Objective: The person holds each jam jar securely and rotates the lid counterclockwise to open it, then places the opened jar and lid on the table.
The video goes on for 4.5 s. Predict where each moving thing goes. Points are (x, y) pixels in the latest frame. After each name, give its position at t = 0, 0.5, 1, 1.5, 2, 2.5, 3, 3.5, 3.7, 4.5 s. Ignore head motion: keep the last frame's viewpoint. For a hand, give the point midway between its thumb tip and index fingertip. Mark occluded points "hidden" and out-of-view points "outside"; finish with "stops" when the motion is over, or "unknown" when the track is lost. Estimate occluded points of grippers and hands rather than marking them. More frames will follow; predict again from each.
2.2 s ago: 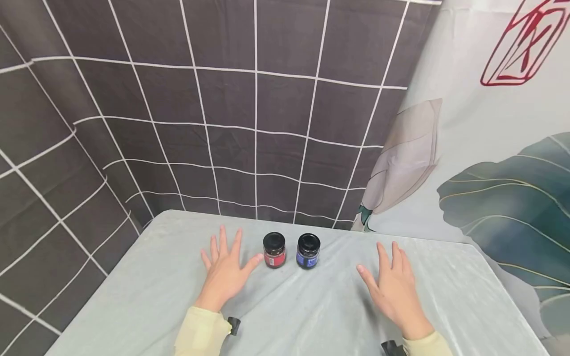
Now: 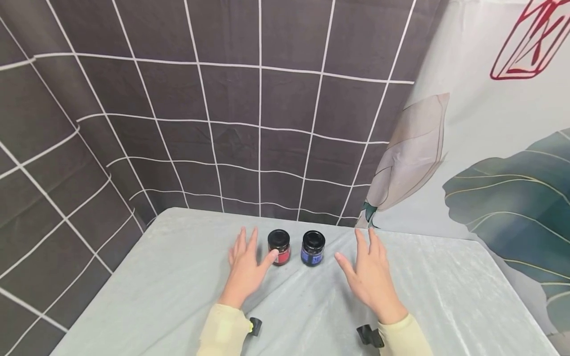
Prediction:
left hand: (269, 240) (272, 241) (275, 243) (279, 246) stops
right hand: (352, 243) (340, 239) unknown

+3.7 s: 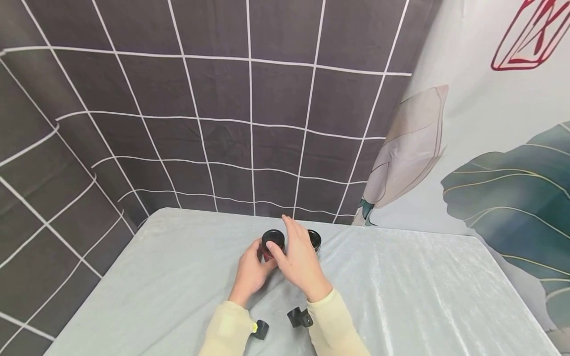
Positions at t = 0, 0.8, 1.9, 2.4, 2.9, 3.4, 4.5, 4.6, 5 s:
glass jam jar with red label: (267, 253) (264, 253) (261, 250) (259, 248) (259, 248) (256, 248) stops
left hand: (278, 249) (276, 249) (270, 243) (267, 243) stops

